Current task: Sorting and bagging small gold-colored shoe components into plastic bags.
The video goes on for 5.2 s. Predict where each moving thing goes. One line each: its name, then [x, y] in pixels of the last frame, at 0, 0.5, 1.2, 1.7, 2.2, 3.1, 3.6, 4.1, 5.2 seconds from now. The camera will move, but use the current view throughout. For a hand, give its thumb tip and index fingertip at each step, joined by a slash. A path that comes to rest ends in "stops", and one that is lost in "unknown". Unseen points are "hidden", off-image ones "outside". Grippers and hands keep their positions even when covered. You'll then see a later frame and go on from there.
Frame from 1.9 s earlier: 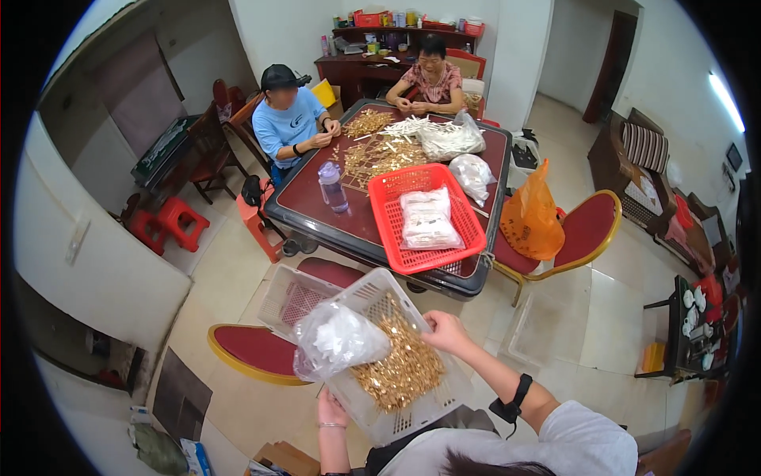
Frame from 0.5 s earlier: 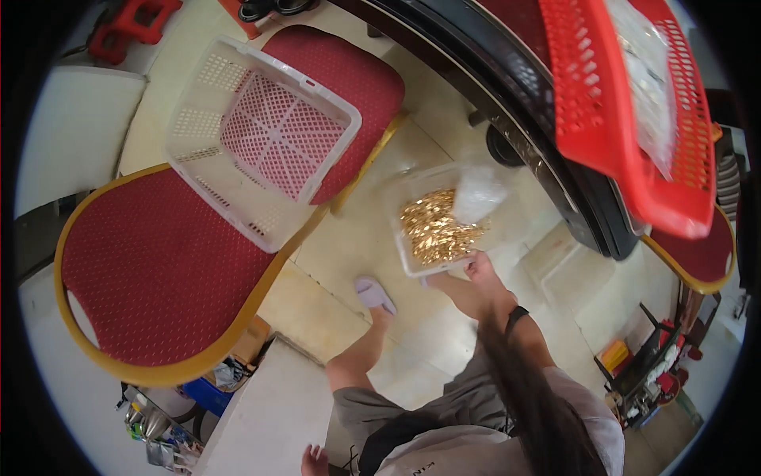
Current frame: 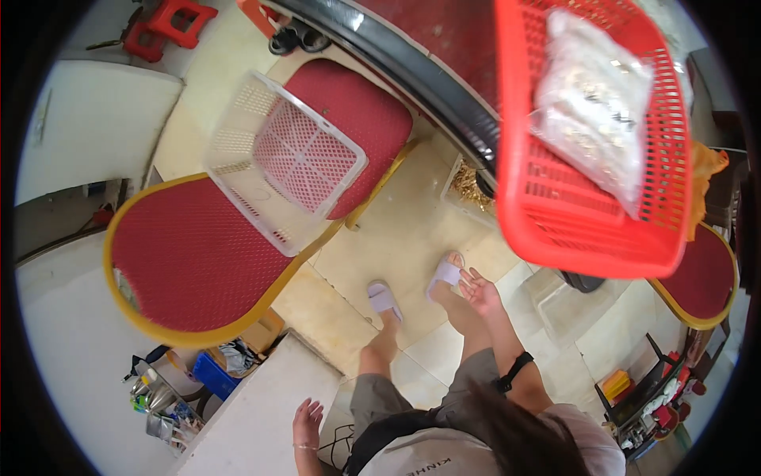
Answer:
red plastic basket: [592, 137] [592, 137] [569, 89] [566, 113] [594, 87] stops
clear plastic packet of wrapped parts: [594, 105] [594, 105] [594, 105] [597, 95] [661, 98] [630, 111] [638, 119] [649, 127] [637, 126]
left hand: [305, 407]/[309, 400] [342, 354]/[352, 337] [455, 163]/[426, 124] [489, 214]/[450, 166] [573, 147]/[545, 70] [569, 131]/[564, 136] [620, 146]/[581, 151] [625, 149]/[607, 182] [616, 174]/[599, 198]
right hand: [474, 279]/[471, 268] [540, 352]/[536, 333] [640, 216]/[635, 188] [597, 156]/[600, 184] [671, 100]/[667, 106] [662, 155]/[651, 119] [622, 180]/[636, 127] [632, 181]/[636, 171] [615, 169]/[614, 158]

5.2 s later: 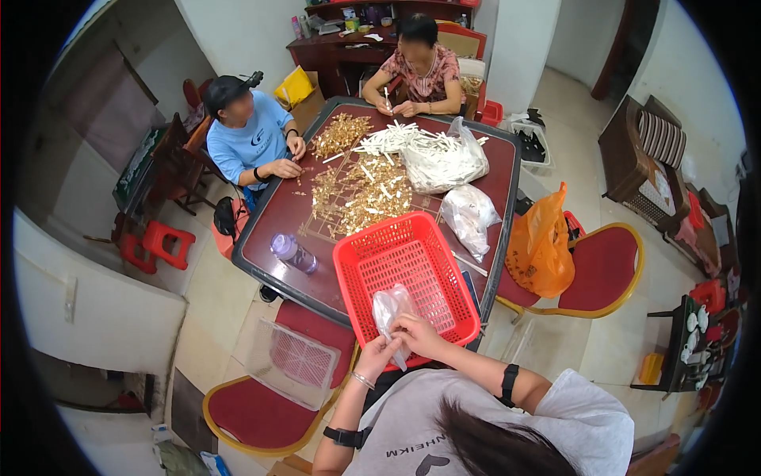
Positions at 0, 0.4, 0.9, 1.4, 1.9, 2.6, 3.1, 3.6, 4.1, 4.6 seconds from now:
clear plastic packet of wrapped parts: [395, 318] [390, 315] [388, 326] [389, 316] [388, 320] [381, 322] stops
left hand: [396, 336]/[399, 344] [392, 341]/[383, 349] [387, 323]/[381, 333] [386, 335]/[379, 341] [383, 326]/[368, 332] [372, 331]/[364, 340] [374, 341]/[374, 342] [376, 348]/[374, 346] [367, 351]/[356, 356] [380, 342]/[372, 346]
right hand: [397, 334]/[395, 330] [401, 326]/[398, 324] [397, 336]/[395, 330] [394, 333]/[397, 329] [394, 332]/[393, 326] [394, 311]/[390, 309] [387, 343]/[385, 337] [388, 341]/[387, 334] [391, 345]/[384, 342] [387, 341]/[381, 335]

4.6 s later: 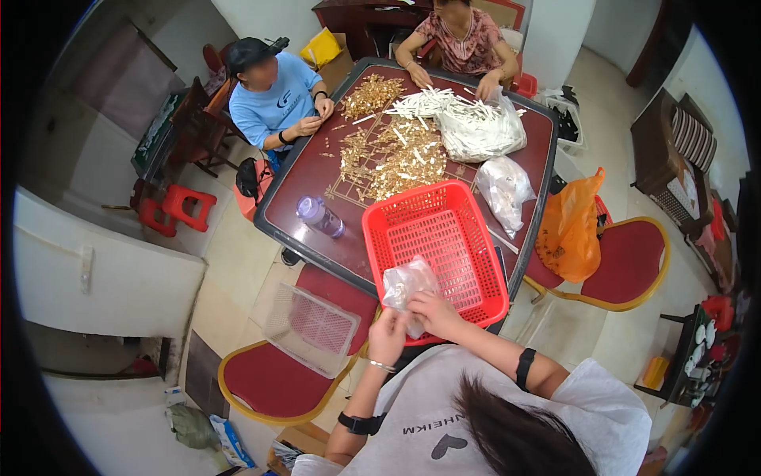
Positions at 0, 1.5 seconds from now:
right hand: [414, 315]/[408, 308] [412, 313]/[421, 318]

